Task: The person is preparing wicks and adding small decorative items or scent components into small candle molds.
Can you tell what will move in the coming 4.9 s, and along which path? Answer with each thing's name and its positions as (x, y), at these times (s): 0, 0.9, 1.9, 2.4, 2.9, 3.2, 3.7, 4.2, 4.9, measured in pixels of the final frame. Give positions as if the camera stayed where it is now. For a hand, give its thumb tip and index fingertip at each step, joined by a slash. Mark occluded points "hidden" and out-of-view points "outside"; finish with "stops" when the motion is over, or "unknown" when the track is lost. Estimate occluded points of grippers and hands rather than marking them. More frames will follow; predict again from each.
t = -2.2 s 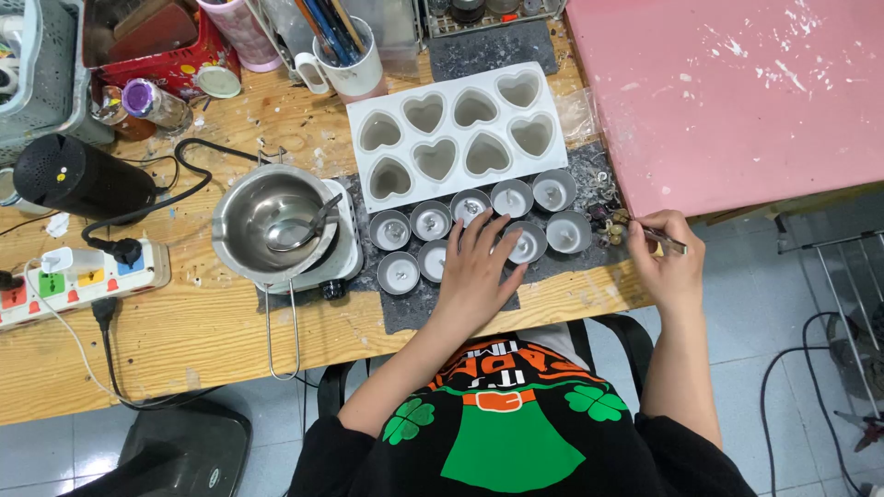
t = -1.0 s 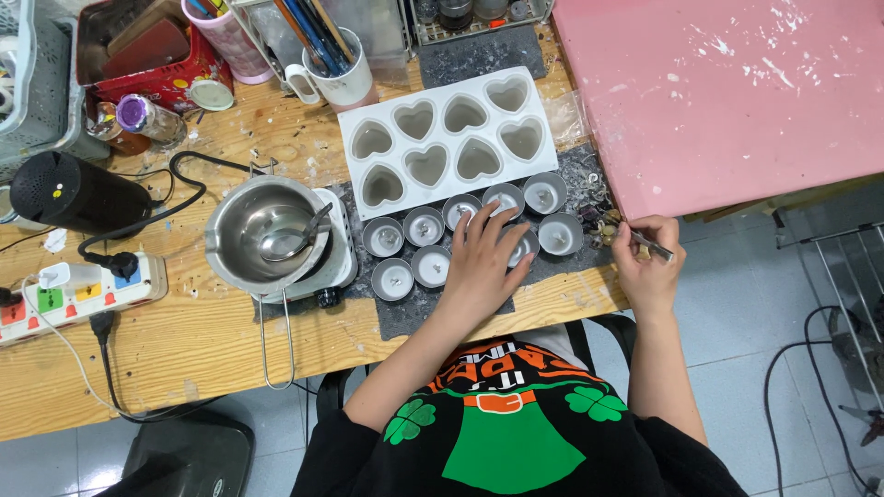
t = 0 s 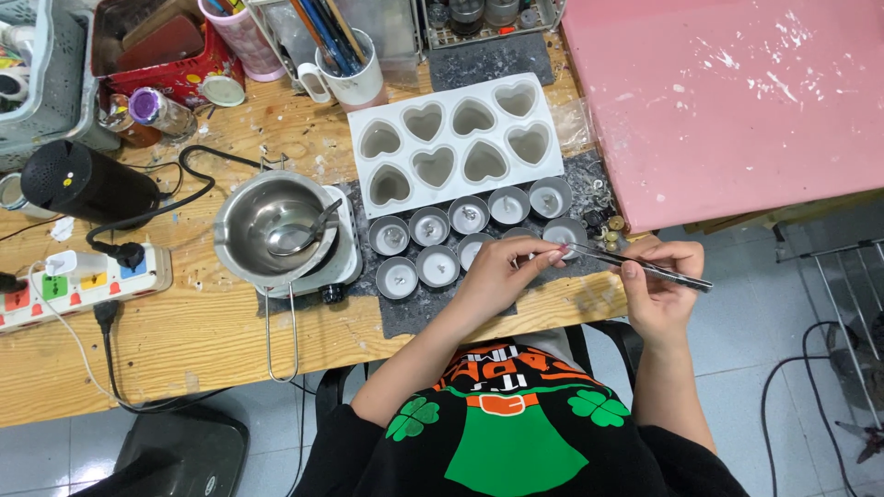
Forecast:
metal tweezers: (642, 266) (573, 247) (659, 232) (633, 255) (628, 249) (638, 249) (617, 234) (528, 218) (533, 215)
pink dried petal: (565, 250) (507, 251) stops
narrow dark dried petal: hidden hidden hidden hidden hidden hidden (561, 214) (498, 211) (496, 219)
left hand: (555, 257)/(564, 250) (500, 262)/(491, 227) (514, 275)/(505, 238) (528, 274)/(522, 239) (524, 270)/(518, 236) (517, 265)/(509, 231) (479, 236)/(477, 211) (478, 236)/(481, 210) (485, 240)/(488, 215)
right hand: (626, 261)/(654, 252) (559, 253)/(574, 248) (626, 228)/(654, 219) (616, 258)/(631, 247) (612, 254)/(626, 244) (621, 253)/(640, 245) (598, 234)/(620, 229) (515, 223)/(531, 215) (520, 218)/(540, 213)

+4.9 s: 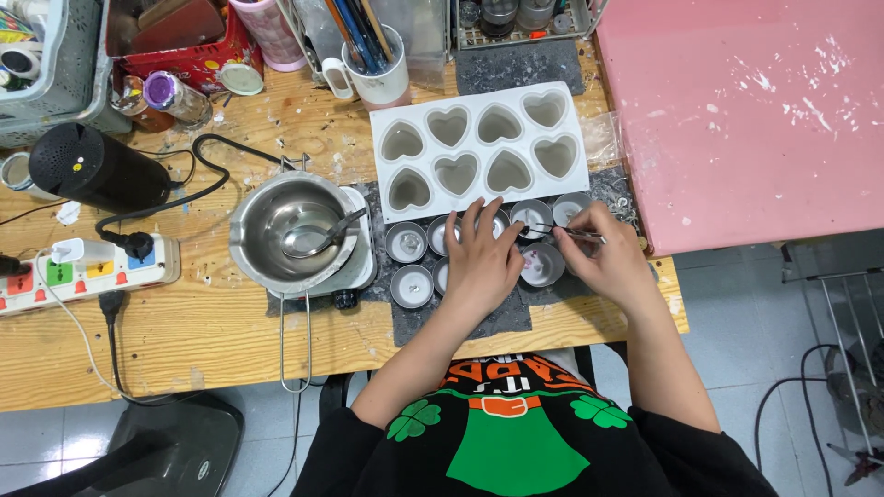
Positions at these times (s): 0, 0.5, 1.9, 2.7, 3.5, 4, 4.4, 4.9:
metal tweezers: (569, 232) (566, 236) (666, 270) (690, 250) (685, 265) (700, 267) (591, 275) (488, 269)
round dark dried petal: hidden hidden hidden (641, 247) (620, 253) (633, 243) (532, 260) (463, 268)
left hand: (515, 253)/(519, 227) (524, 253)/(520, 232) (533, 275)/(540, 255) (534, 278)/(540, 262) (619, 347)/(624, 298) (581, 358)/(584, 339) (483, 358)/(482, 325) (466, 337)/(437, 276)
right hand: (556, 234)/(577, 231) (554, 239)/(570, 234) (651, 269)/(667, 263) (675, 248)/(685, 247) (677, 260)/(686, 263) (696, 258)/(706, 267) (592, 272)/(606, 271) (482, 276)/(489, 268)

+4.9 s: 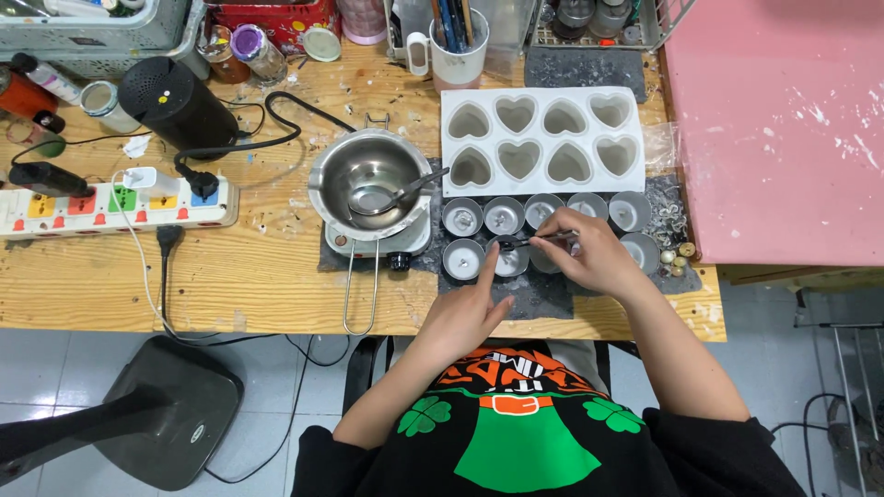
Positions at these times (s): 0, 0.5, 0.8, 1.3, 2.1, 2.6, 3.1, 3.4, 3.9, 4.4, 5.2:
metal tweezers: (543, 239) (542, 234) (546, 237) (549, 234) (558, 248) (713, 251) (724, 282) (726, 280) (726, 283) (716, 301) (724, 300)
left hand: (511, 303)/(489, 242) (514, 291)/(494, 239) (513, 291)/(491, 240) (512, 295)/(492, 243) (507, 292)/(502, 250) (511, 282)/(501, 243) (573, 308)/(586, 294) stops
right hand: (536, 245)/(544, 239) (533, 243)/(543, 236) (540, 241)/(550, 236) (541, 239)/(550, 235) (552, 255)/(562, 244) (694, 245)/(712, 244) (717, 280)/(734, 277) (718, 278)/(735, 275) (715, 279)/(729, 276) (705, 296)/(717, 292) (714, 293)/(726, 292)

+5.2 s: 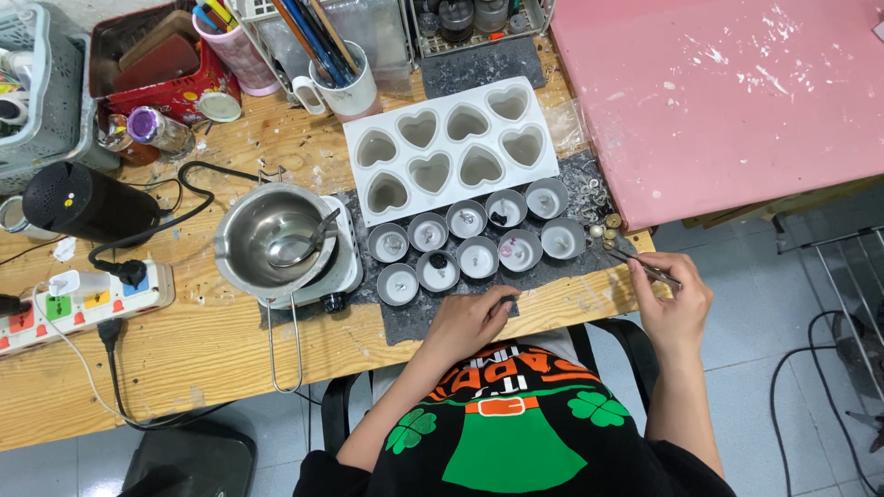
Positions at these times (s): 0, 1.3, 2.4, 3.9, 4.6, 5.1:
metal tweezers: (644, 266) (648, 255) (645, 254) (568, 209) (671, 215) (632, 247)
left hand: (509, 308)/(514, 294) (544, 263)/(548, 242) (525, 226)/(521, 198) (540, 224)/(529, 203) (533, 228)/(531, 196) (528, 231)/(538, 195)
right hand: (634, 262)/(644, 259) (639, 256)/(649, 247) (632, 255)/(640, 247) (561, 213)/(571, 203) (659, 214)/(668, 208) (618, 247)/(627, 235)

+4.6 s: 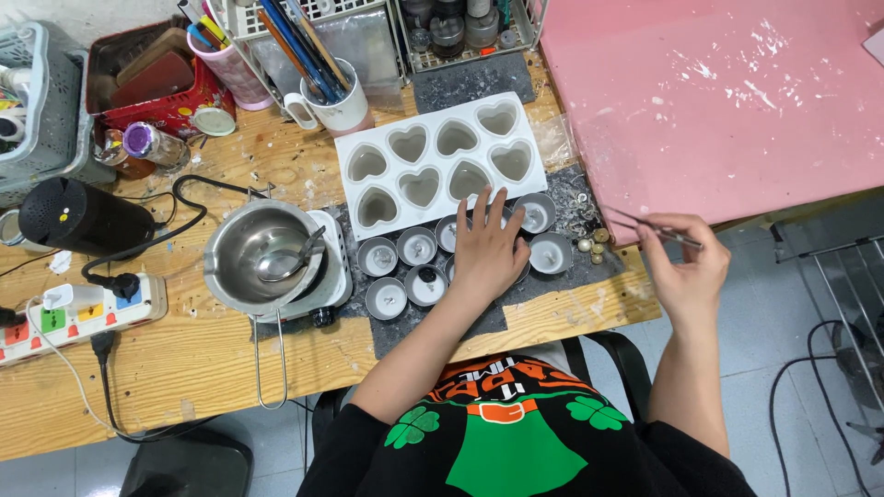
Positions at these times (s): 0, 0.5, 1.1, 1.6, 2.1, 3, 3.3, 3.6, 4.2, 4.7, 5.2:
metal tweezers: (655, 229) (618, 260) (621, 260) (608, 259) (575, 255) (651, 255) (647, 262) (647, 263) (642, 262) (641, 267) (638, 268)
left hand: (520, 242)/(518, 211) (515, 245)/(524, 210) (522, 249)/(531, 218) (540, 275)/(546, 236) (537, 276)/(532, 249) (538, 276)/(533, 256) (538, 265)/(538, 227) (509, 241)/(507, 210) (464, 236)/(462, 214) (429, 269)/(433, 249) (435, 298)/(439, 281)
right hand: (643, 228)/(652, 223) (604, 261)/(613, 249) (609, 262)/(615, 252) (599, 263)/(608, 252) (570, 259)/(576, 248) (635, 256)/(646, 247) (632, 262)/(644, 253) (631, 261)/(643, 253) (630, 262)/(643, 253) (631, 263)/(645, 259) (628, 265)/(641, 262)

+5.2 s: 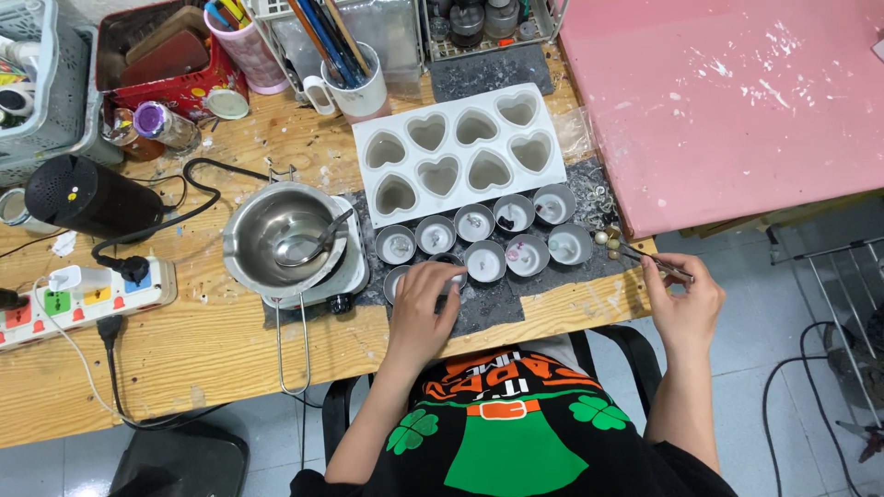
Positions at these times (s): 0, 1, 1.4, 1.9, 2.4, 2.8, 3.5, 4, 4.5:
metal tweezers: (656, 264) (591, 274) (501, 273) (499, 275) (587, 267) (673, 273) (660, 273) (662, 272) (648, 263)
yellow dried flower bud: (613, 254) (528, 257) hidden hidden hidden (472, 269) stops
left hand: (456, 289)/(460, 271) (471, 297)/(463, 264) (474, 298)/(470, 266) (475, 295)/(468, 268) (477, 295)/(471, 272) (480, 296)/(473, 262) (467, 284)/(446, 243) (458, 282)/(433, 242) (451, 280)/(421, 241)
right hand: (645, 260)/(659, 258) (577, 275)/(583, 267) (497, 279)/(505, 268) (494, 282)/(501, 269) (567, 270)/(573, 256) (661, 270)/(672, 267) (650, 270)/(660, 265) (653, 269)/(662, 264) (636, 260)/(647, 251)

